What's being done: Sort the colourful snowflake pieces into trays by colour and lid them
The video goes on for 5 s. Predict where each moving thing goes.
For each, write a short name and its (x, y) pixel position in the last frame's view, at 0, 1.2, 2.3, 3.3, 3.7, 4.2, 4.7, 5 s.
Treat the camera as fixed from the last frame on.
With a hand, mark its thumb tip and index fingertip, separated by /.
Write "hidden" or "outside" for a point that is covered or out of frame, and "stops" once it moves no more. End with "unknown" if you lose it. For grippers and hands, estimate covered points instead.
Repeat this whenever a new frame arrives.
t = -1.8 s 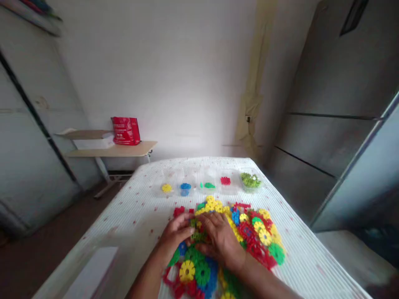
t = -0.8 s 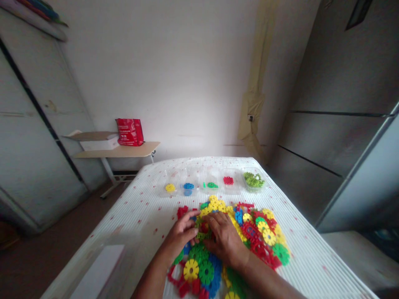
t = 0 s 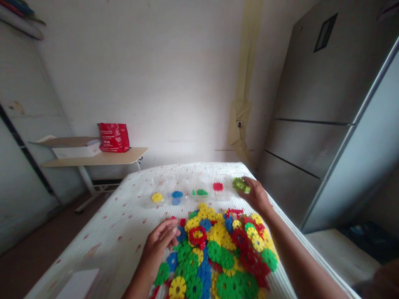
yellow snowflake piece: (257, 243) (257, 243) (257, 243) (264, 234) (262, 237) (261, 238) (260, 239) (243, 238)
left hand: (176, 227)/(176, 222) (174, 227)/(176, 224) (175, 227)/(177, 226) (168, 225)/(169, 223) (168, 225)/(169, 224) (169, 226)/(170, 225) (169, 227)/(170, 226) (174, 229)/(174, 227)
right hand: (239, 191)/(239, 179) (246, 190)/(243, 184) (247, 183)/(246, 182) (259, 239)/(248, 225) (258, 244)/(248, 231) (257, 242)/(248, 232) (255, 242)/(254, 237) (246, 235)/(256, 236)

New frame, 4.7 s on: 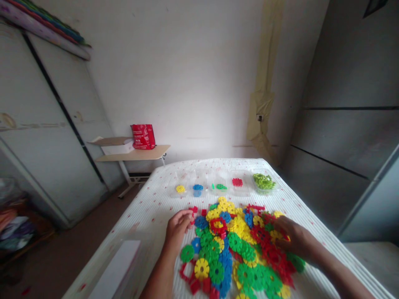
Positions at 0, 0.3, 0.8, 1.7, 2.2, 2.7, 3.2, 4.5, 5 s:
yellow snowflake piece: (284, 238) (265, 233) (229, 224) (225, 224) (221, 226) (219, 227) (179, 182) (180, 190) hidden
left hand: (193, 214)/(193, 214) (196, 216)/(196, 215) (213, 230)/(214, 225) (213, 233)/(213, 234) (211, 228)/(210, 230) (216, 234)/(216, 237) (178, 184)/(179, 181) (186, 218)/(188, 217) (186, 218)/(188, 217)
right hand: (279, 239)/(277, 235) (268, 231)/(279, 233) (228, 226)/(232, 221) (223, 224)/(224, 228) (221, 226)/(219, 224) (220, 230)/(219, 233) (228, 226)/(226, 226) (238, 246)/(230, 231) (237, 245)/(233, 244)

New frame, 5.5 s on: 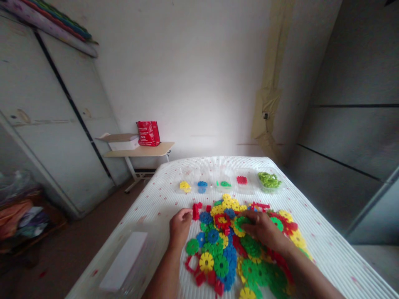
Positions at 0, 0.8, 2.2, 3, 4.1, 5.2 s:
green snowflake piece: (244, 223) (223, 183) (223, 183) hidden hidden hidden
green snowflake piece: (248, 243) (248, 243) (249, 245) (234, 188) (223, 183) hidden
large red gear ring: (222, 221) (222, 221) (222, 221) (222, 221) (222, 228) (226, 214)
left hand: (191, 213)/(193, 212) (190, 213)/(193, 212) (191, 214)/(193, 212) (190, 213)/(193, 212) (196, 220)/(197, 208) (211, 218)/(212, 211)
right hand: (244, 228)/(238, 224) (237, 187)/(237, 187) (243, 232)/(249, 242) (233, 187)/(236, 190) (228, 237)/(228, 236) (233, 220)/(242, 219)

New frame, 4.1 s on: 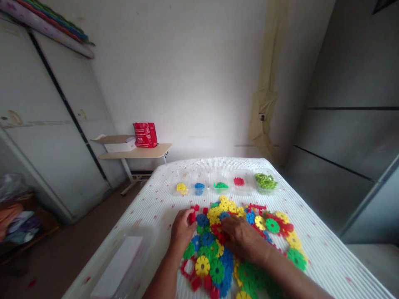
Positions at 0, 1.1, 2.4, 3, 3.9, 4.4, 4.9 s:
large red gear ring: (219, 231) (223, 216) (246, 180) (242, 183) stops
left hand: (193, 223)/(194, 211) (208, 221)/(209, 213) (208, 222)/(209, 209) (202, 219)/(205, 211) (195, 218)/(196, 211) stops
right hand: (225, 240)/(224, 239) (229, 222)/(239, 221) (251, 182)/(256, 184) (265, 188)/(264, 192) (268, 212)/(267, 216) (252, 213)/(246, 215) (286, 243)/(277, 224)

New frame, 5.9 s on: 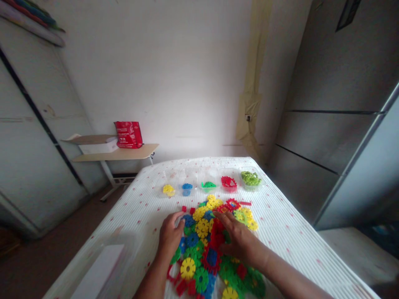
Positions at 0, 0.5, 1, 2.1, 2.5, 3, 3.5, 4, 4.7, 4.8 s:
lime green gear piece: (240, 215) (244, 213) (241, 217) (256, 174) (251, 168) (249, 172) (250, 175) hidden hidden hidden
left hand: (182, 219)/(184, 213) (183, 219)/(185, 214) (182, 219)/(184, 213) (182, 219)/(184, 214) (182, 219)/(184, 214) (182, 220)/(184, 214) (184, 219)/(186, 213) (213, 248)/(219, 232) (193, 228)/(196, 221) (192, 227)/(194, 219)
right hand: (225, 248)/(214, 214) (245, 215)/(241, 210) (244, 219)/(239, 214) (263, 177)/(262, 176) (254, 168)/(254, 169) (253, 171)/(248, 171) (253, 199)/(247, 201) (240, 212)/(239, 217) stops

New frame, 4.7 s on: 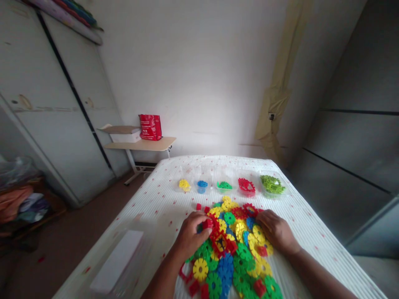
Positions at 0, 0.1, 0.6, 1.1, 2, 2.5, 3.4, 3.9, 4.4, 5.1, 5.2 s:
small red connector block: (208, 223) (207, 222) (203, 216) (202, 214) (201, 213) (201, 213) (201, 213) (201, 213) (201, 212) (205, 216) (206, 217)
small red gear ring: (250, 209) (250, 209) (250, 209) (250, 209) (239, 209) (236, 208) (235, 207) (249, 180) (248, 184) stops
left hand: (208, 229)/(212, 222) (207, 227)/(210, 220) (206, 220)/(206, 215) (205, 218)/(204, 213) (203, 217)/(203, 212) (203, 217)/(203, 213) (203, 217)/(203, 212) (203, 217)/(202, 211) (203, 217)/(203, 211) (206, 221)/(206, 213) (208, 223)/(207, 215)
right hand: (259, 221)/(255, 223) (259, 221)/(255, 223) (260, 220)/(258, 224) (260, 219)/(242, 205) (236, 215)/(236, 202) (231, 207)/(241, 205) (235, 213)/(237, 201) (248, 182)/(255, 176) (270, 190)/(268, 192) (254, 209)/(252, 209) (243, 211)/(242, 213)

